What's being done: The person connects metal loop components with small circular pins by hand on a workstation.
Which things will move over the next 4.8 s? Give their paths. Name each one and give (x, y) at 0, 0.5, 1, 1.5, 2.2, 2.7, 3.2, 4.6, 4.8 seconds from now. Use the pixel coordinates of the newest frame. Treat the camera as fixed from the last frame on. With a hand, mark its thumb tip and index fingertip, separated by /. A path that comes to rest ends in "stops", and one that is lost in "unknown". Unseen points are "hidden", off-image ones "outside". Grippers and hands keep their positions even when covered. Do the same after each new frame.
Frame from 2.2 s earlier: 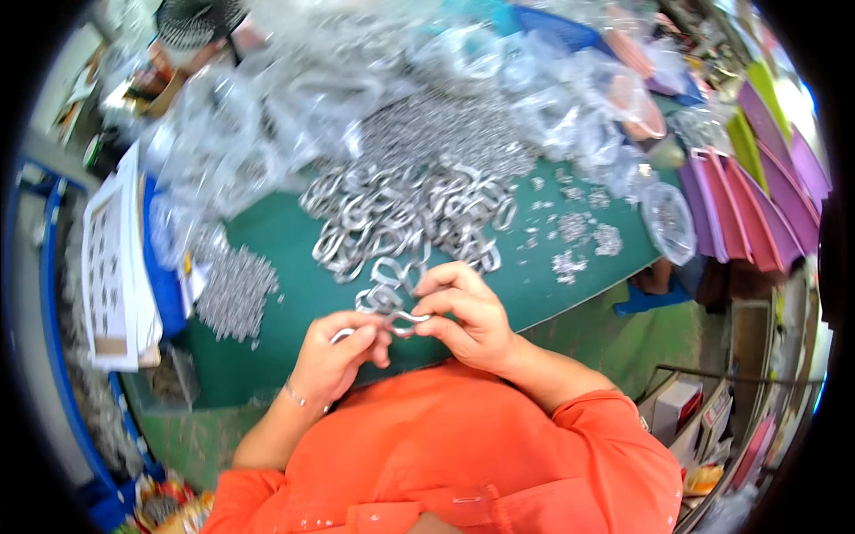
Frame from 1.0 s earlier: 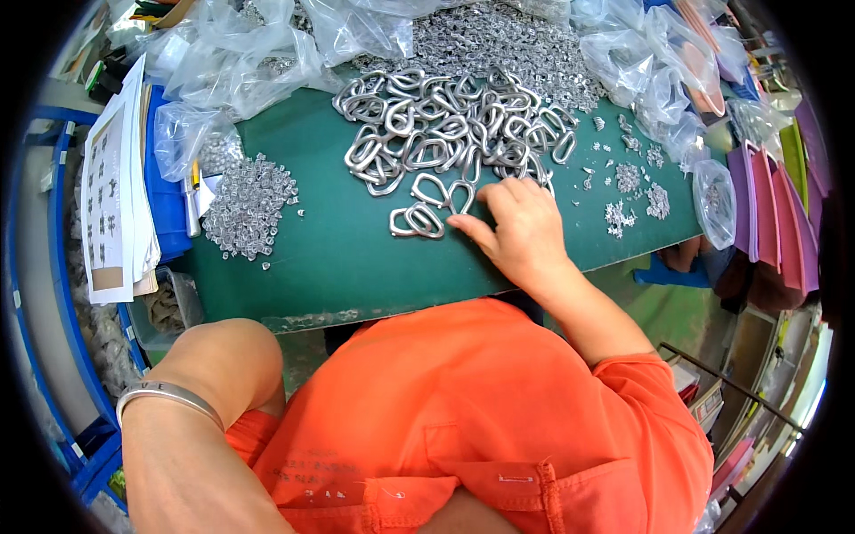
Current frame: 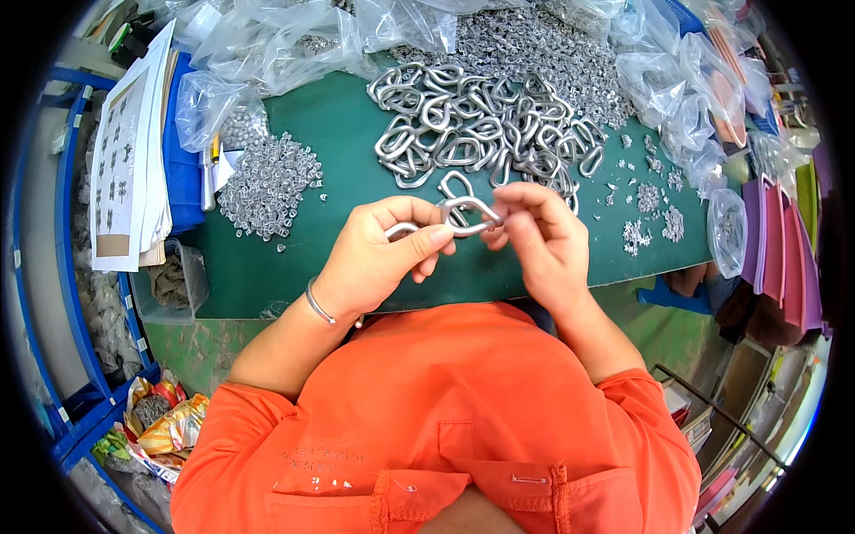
small bunch of metal loops: (401, 231) (388, 227) (391, 272) (408, 260) (393, 244) (393, 252) (390, 242) (402, 258) (402, 260)
twisted metal loop: (456, 186) (456, 186) (458, 188) (441, 222) (441, 223) (456, 218) (448, 206) hidden hidden
left hand: (444, 227)/(447, 227) (428, 214)/(446, 202) (417, 228)/(423, 232) (422, 210)/(441, 218) (419, 207)/(432, 215) (413, 199)/(429, 213) (424, 210)/(430, 214) (424, 219)/(426, 229) (425, 218)/(431, 234)
right hand: (491, 238)/(497, 203) (497, 237)/(501, 205) (470, 205)/(481, 194) (467, 229)/(449, 217) (469, 241)/(465, 223) (473, 229)/(472, 213) (490, 207)/(475, 193) (479, 230)/(484, 222) (483, 232)/(485, 224)

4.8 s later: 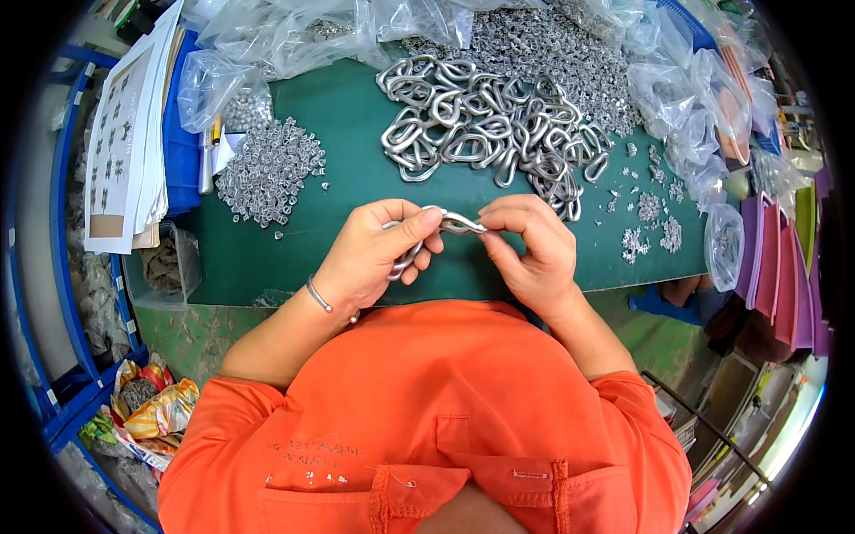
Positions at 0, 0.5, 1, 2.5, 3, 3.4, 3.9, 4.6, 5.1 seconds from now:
small bunch of metal loops: (403, 254) (402, 245) (401, 245) (394, 244) (404, 249) (403, 237) (450, 67) hidden hidden
twisted metal loop: hidden hidden hidden (457, 227) (429, 232) (432, 226) (477, 60) hidden hidden
twisted metal loop: hidden hidden hidden hidden hidden (469, 173) (493, 193) (535, 182) (476, 196)
left hand: (430, 213)/(434, 229) (435, 219)/(444, 221) (426, 211)/(440, 206) (424, 218)/(430, 217) (406, 204)/(431, 209) (387, 192)/(428, 192) (444, 18)/(473, 20) (561, 10)/outside (455, 192)/(462, 183)
right hand: (487, 230)/(490, 223) (491, 224)/(481, 217) (482, 239)/(487, 213) (487, 214)/(476, 205) (471, 243)/(458, 230) (491, 186)/(486, 169) (505, 194)/(515, 187) (537, 204)/(545, 193) (517, 198)/(504, 180)

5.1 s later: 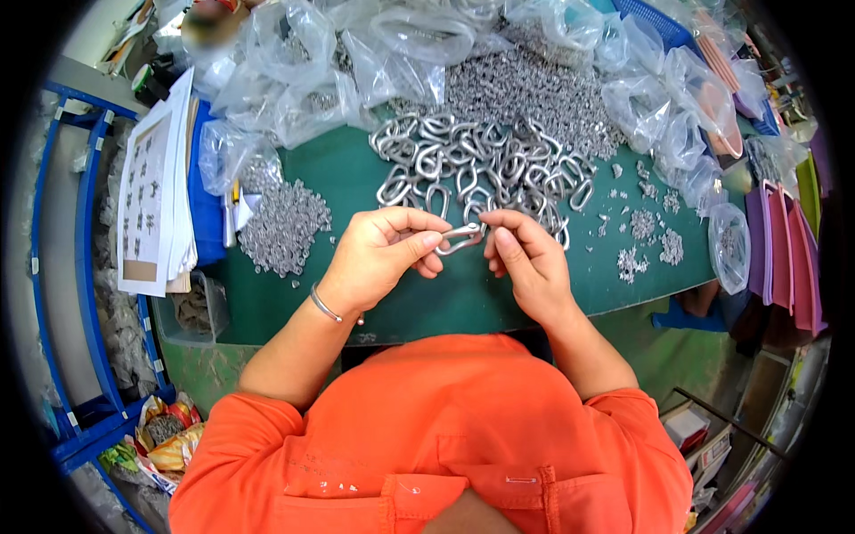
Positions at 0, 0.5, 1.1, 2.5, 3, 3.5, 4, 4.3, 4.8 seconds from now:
twisted metal loop: (460, 239) (463, 244) (465, 253) (418, 298) (414, 290) (420, 274) (417, 284) (415, 280) (402, 286)
twisted metal loop: hidden hidden hidden (455, 260) (443, 264) (439, 261) (451, 256) (436, 267) hidden
twisted metal loop: (437, 202) (437, 202) (437, 202) (437, 202) (437, 202) (437, 202) (437, 202) (437, 202) (448, 238)
left hand: (438, 237)/(446, 228) (440, 257)/(438, 234) (434, 254)/(436, 238) (433, 261)/(438, 268) (429, 252)/(438, 260) (428, 255)/(437, 239) (423, 254)/(433, 241) (419, 244)/(436, 243) (410, 246)/(418, 257)
right hand: (498, 236)/(486, 221) (489, 249)/(483, 229) (491, 263)/(487, 243) (477, 263)/(472, 256) (464, 271)/(461, 252) (465, 273)/(463, 256) (481, 263)/(483, 240) (467, 284)/(458, 273) (463, 258)/(460, 250)

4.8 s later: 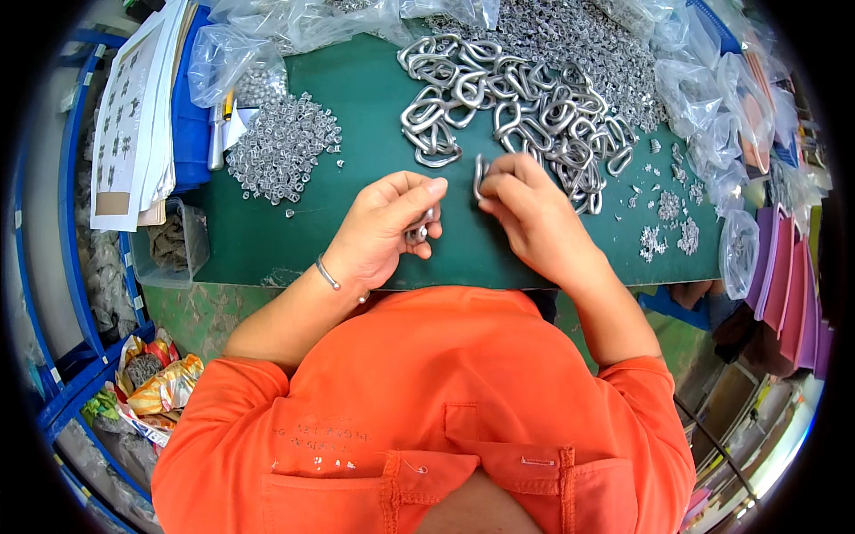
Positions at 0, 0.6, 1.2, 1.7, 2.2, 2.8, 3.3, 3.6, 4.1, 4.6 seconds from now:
twisted metal loop: (419, 227) (432, 239) (435, 241) (441, 266) (434, 263) (439, 250) (442, 221) (458, 230) (427, 223) (480, 236)
twisted metal loop: (480, 179) (477, 197) (482, 200) (485, 215) (481, 216) (483, 217) (478, 206) (501, 225) hidden hidden
left hand: (436, 182)/(442, 195) (449, 196)/(460, 209) (454, 203)/(468, 214) (468, 232)/(477, 243) (461, 236)/(472, 254) (460, 215)/(477, 227) (470, 227)/(475, 221) (476, 231)/(484, 221) (448, 210)/(450, 200) (502, 204)/(505, 209)
right hand: (493, 204)/(492, 194) (505, 222)/(511, 191) (511, 220)/(520, 191) (516, 215)/(520, 189) (512, 209)/(514, 189) (512, 219)/(509, 211) (494, 226)/(489, 202) (515, 224)/(502, 207) (652, 113)/(648, 100) (565, 205)/(574, 197)

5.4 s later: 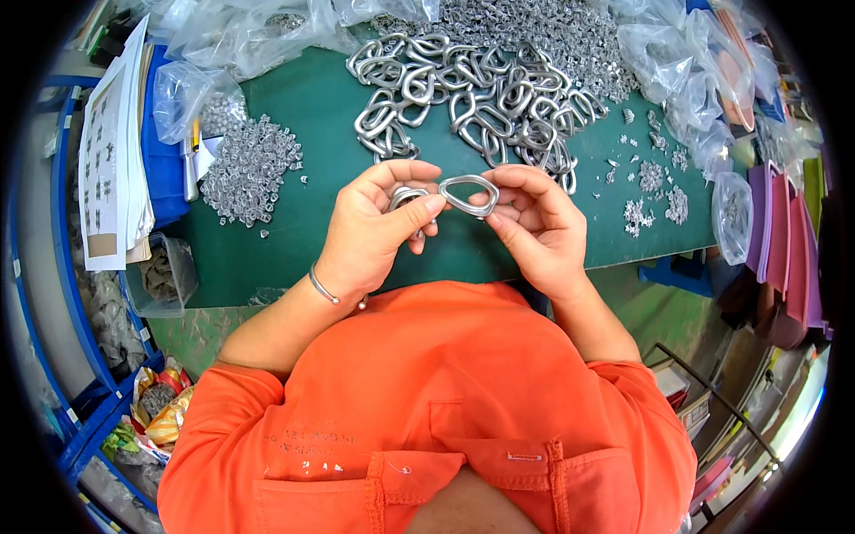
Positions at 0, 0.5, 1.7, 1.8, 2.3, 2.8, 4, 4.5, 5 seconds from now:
pile of metal loops: (474, 99) (474, 99) (470, 85) (481, 99) (488, 122) (478, 113) stops
twisted metal loop: (407, 207) (427, 224) hidden hidden hidden hidden hidden hidden hidden
twisted metal loop: (468, 195) (435, 214) hidden hidden hidden hidden hidden hidden hidden
twisted metal loop: hidden hidden hidden hidden hidden (479, 184) (479, 209) (481, 213) hidden
left hand: (437, 198)/(434, 175) (419, 179)/(449, 192) (440, 173)/(430, 99) (452, 193)/(447, 124) (448, 208)/(456, 179) (464, 202)/(466, 183) (444, 193)/(462, 209) (449, 206)/(457, 216) (437, 207)/(448, 205)
right hand: (498, 215)/(496, 177) (467, 262)/(462, 237) (497, 157)/(509, 124) (489, 182)/(493, 160) (578, 136)/(586, 126) (502, 209)/(512, 167) (516, 195)/(499, 196) (510, 211)/(498, 209) outside

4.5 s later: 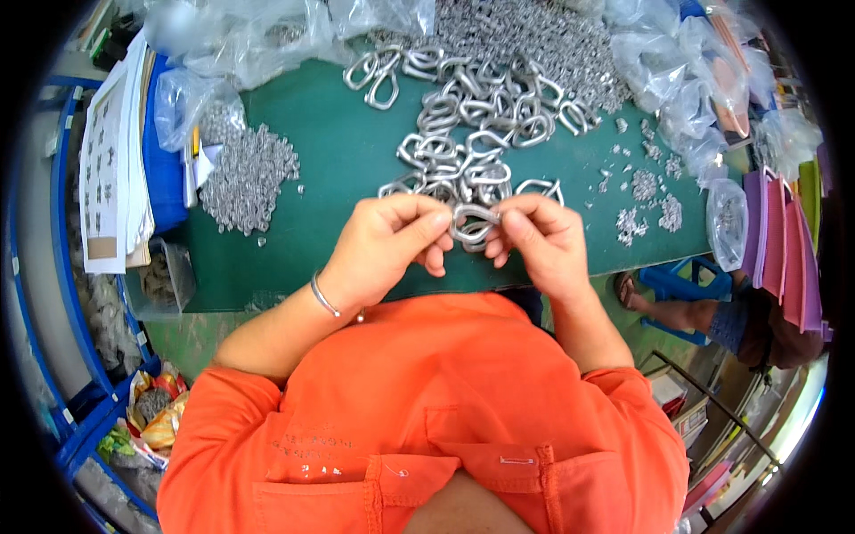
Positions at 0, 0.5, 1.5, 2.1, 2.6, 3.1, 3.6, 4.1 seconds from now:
twisted metal loop: hidden hidden (466, 185) (461, 185) (468, 216) (465, 217) (469, 224) (472, 229)
left hand: (443, 215)/(451, 225) (431, 216)/(442, 214) (464, 208)/(465, 168) (450, 199)/(446, 170) (438, 219)/(442, 211) (435, 223)/(439, 200) (437, 230)/(435, 192) (440, 234)/(438, 198)
right hand: (503, 220)/(491, 218) outside (471, 189)/(464, 186) (483, 194)/(487, 183) (486, 227)/(490, 205) (492, 238)/(493, 217) (496, 239)/(506, 211) (501, 243)/(511, 213)

